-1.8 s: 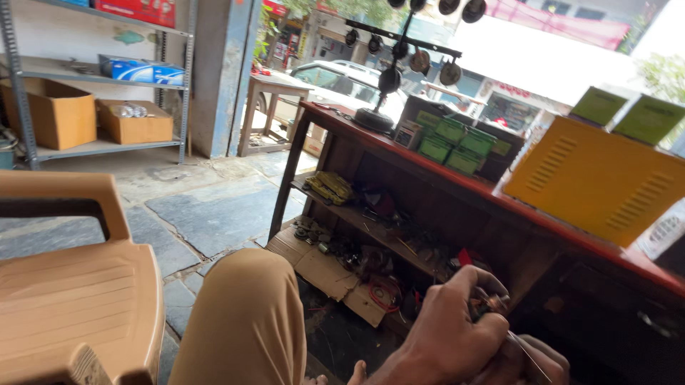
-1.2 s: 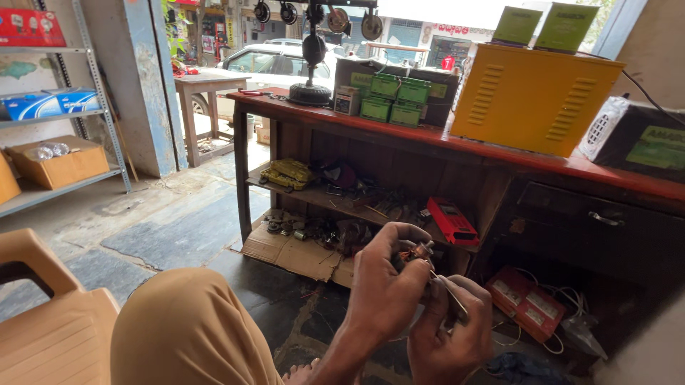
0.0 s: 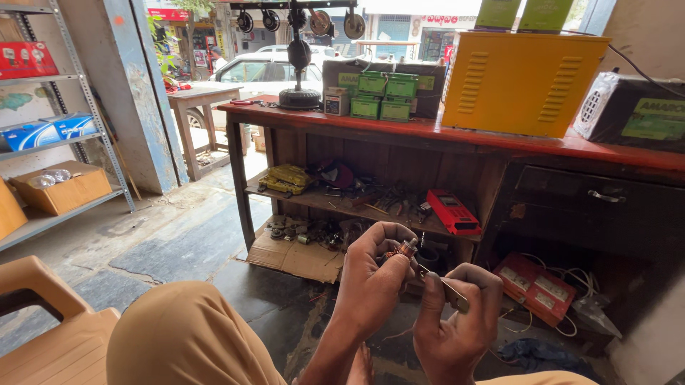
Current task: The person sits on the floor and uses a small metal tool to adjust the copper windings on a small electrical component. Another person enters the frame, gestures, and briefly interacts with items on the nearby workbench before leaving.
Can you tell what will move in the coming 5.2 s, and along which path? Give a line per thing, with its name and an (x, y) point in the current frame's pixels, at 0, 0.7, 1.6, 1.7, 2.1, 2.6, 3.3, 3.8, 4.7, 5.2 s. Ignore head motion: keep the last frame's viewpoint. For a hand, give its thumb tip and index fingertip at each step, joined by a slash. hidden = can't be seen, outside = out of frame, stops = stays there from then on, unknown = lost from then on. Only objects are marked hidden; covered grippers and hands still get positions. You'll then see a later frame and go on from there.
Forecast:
left hand: (402, 259)/(412, 240) (398, 255)/(409, 238) (396, 254)/(405, 239) (397, 253)/(407, 237) (400, 246)/(407, 240) (397, 253)/(407, 238) (391, 248)/(404, 236) (393, 258)/(408, 238) stops
right hand: (430, 275)/(440, 282) (429, 273)/(437, 279) (426, 275)/(435, 278) (427, 273)/(438, 278) (446, 271)/(445, 282) (433, 274)/(443, 281) (420, 281)/(422, 280) (427, 275)/(436, 281) (424, 275)/(428, 279) (416, 277)/(423, 276)

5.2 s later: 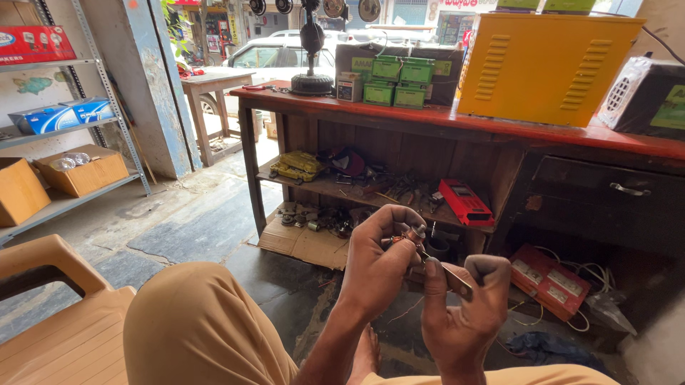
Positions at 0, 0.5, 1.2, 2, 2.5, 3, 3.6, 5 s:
small motor armature with copper windings: (405, 241) (403, 242) (407, 243) (403, 243) (408, 246) (388, 233) (404, 261) (431, 269)
flat metal strip tool with holes: (452, 278) (457, 279) (459, 282) (462, 282) (466, 285) (541, 283) (470, 334) (510, 335)
left hand: (406, 243)/(420, 227) (403, 244)/(419, 227) (406, 254)/(423, 231) (411, 249)/(426, 230) (415, 254)/(428, 231) (386, 249)/(401, 221) (398, 280)/(417, 231) (425, 270)/(455, 250)
right hand: (428, 264)/(436, 264) (436, 263)/(439, 270) (435, 263)/(439, 271) (439, 263)/(446, 272) (437, 270)/(445, 280) (532, 277)/(507, 264) (431, 309)/(445, 292) (471, 279)/(475, 274)

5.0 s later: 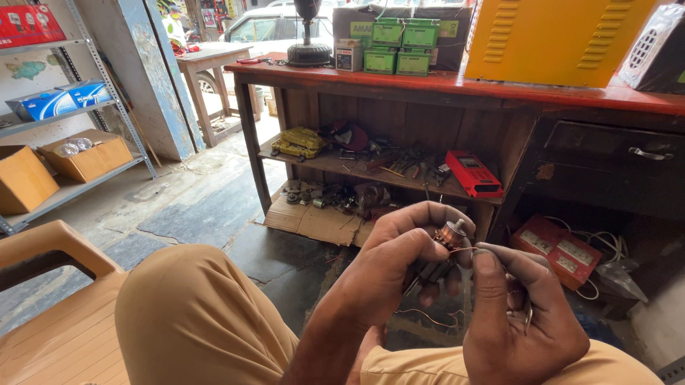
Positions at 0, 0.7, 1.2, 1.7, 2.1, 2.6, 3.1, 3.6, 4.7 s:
small motor armature with copper windings: (441, 246) (446, 248) (446, 239) (440, 233) (406, 227) (400, 229) (399, 244) (415, 241) (394, 239)
flat metal strip tool with holes: (528, 315) (521, 312) (511, 296) (499, 319) (441, 330) (447, 348) (465, 347) (462, 339) (443, 329)
left hand: (435, 247)/(467, 225) (439, 251)/(465, 231) (447, 243)/(461, 224) (433, 241)/(443, 217) (400, 231)/(424, 199) (396, 235)/(417, 210) (394, 242)/(433, 220) (404, 210)/(440, 211) (407, 199)/(414, 193)
right hand: (486, 255)/(490, 251) (484, 252)/(488, 254) (475, 245)/(476, 243) (460, 252)/(462, 241) (424, 262)/(425, 236) (419, 270)/(425, 245) (438, 280)/(448, 263) (440, 277)/(453, 259) (418, 266)/(424, 248)

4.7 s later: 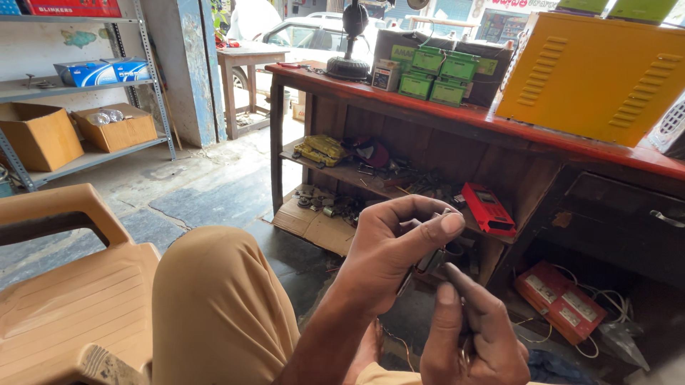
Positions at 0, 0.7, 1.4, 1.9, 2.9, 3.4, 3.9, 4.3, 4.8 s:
small motor armature with copper windings: (430, 257) (413, 245) (449, 252) (468, 270) (466, 287) (461, 277) (470, 268) (489, 287) (497, 290)
flat metal strip tool with holes: (464, 351) (438, 339) (473, 342) (528, 350) (546, 358) (537, 334) (549, 326) (582, 348) (594, 377)
left hand: (451, 221)/(454, 217) (421, 188)/(429, 200) (456, 220)/(459, 206) (478, 239)/(494, 237) (494, 319)/(489, 243) (482, 311)/(479, 236) (465, 294)/(487, 225) (480, 315)/(518, 239) (488, 317)/(522, 243)
right hand: (448, 286)/(455, 271) (417, 282)/(423, 278) (453, 281)/(461, 273) (490, 280)/(503, 277) (493, 290)/(506, 283) (487, 276)/(504, 274) (498, 275)/(513, 270) (533, 280)/(533, 295) (542, 295)/(543, 318)

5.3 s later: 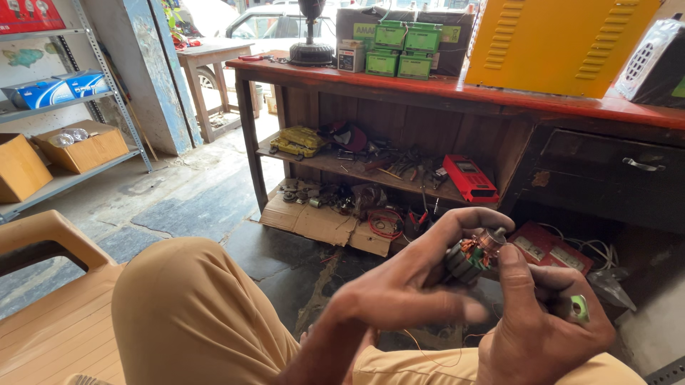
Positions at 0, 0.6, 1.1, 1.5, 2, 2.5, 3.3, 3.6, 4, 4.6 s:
small motor armature with copper windings: (471, 259) (434, 242) (419, 237) (411, 230) (394, 224) (393, 216) (397, 201) (392, 213) (398, 223) (425, 248)
flat metal strip tool with holes: (577, 308) (523, 296) (488, 305) (468, 304) (442, 285) (454, 278) (446, 270) (432, 275) (431, 299) (492, 315)
left hand: (468, 312)/(495, 228) (424, 198)/(460, 222) (409, 188)/(445, 210) (398, 184)/(433, 198) (375, 184)/(407, 190) (380, 190)/(411, 171) (428, 206)/(415, 175) (385, 171)/(394, 173) (385, 173)/(405, 197) (421, 191)/(446, 226)
right hand: (512, 250)/(514, 272) (470, 241)/(479, 237) (447, 248)/(454, 234) (430, 251)/(435, 236) (408, 256)/(407, 248) (419, 252)/(411, 240) (419, 245)/(407, 234) (400, 256)/(394, 247) (407, 258)/(407, 247) (443, 257)/(455, 246)

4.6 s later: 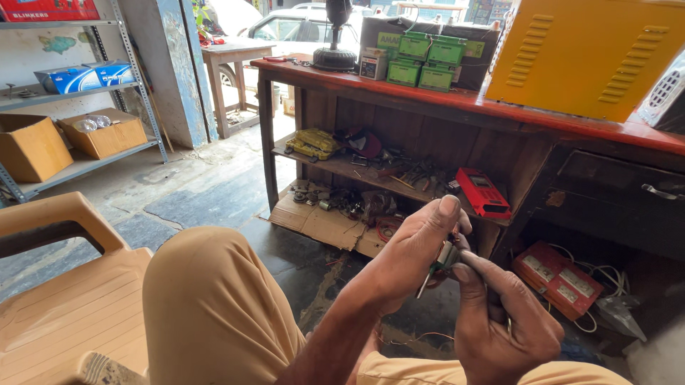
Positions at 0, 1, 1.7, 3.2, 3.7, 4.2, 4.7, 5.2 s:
small motor armature with copper windings: (444, 252) (469, 249) (468, 245) (387, 218) (396, 219) (394, 210) (421, 220) (438, 231)
flat metal strip tool with holes: (510, 323) (545, 306) (547, 298) (429, 286) (440, 277) (425, 274) (453, 284) (473, 297)
left hand: (445, 196)/(466, 233) (467, 275)/(484, 214) (494, 263)/(506, 225) (383, 183)/(409, 188) (384, 180)/(413, 187) (398, 171)/(403, 175) (423, 197)/(445, 181) (454, 210)/(465, 199)
right hand: (462, 262)/(475, 253) (499, 259)/(499, 256) (493, 257)/(507, 268) (406, 259)/(402, 246) (407, 257)/(403, 244) (404, 255)/(401, 244) (427, 257)/(429, 247) (448, 253)/(454, 242)

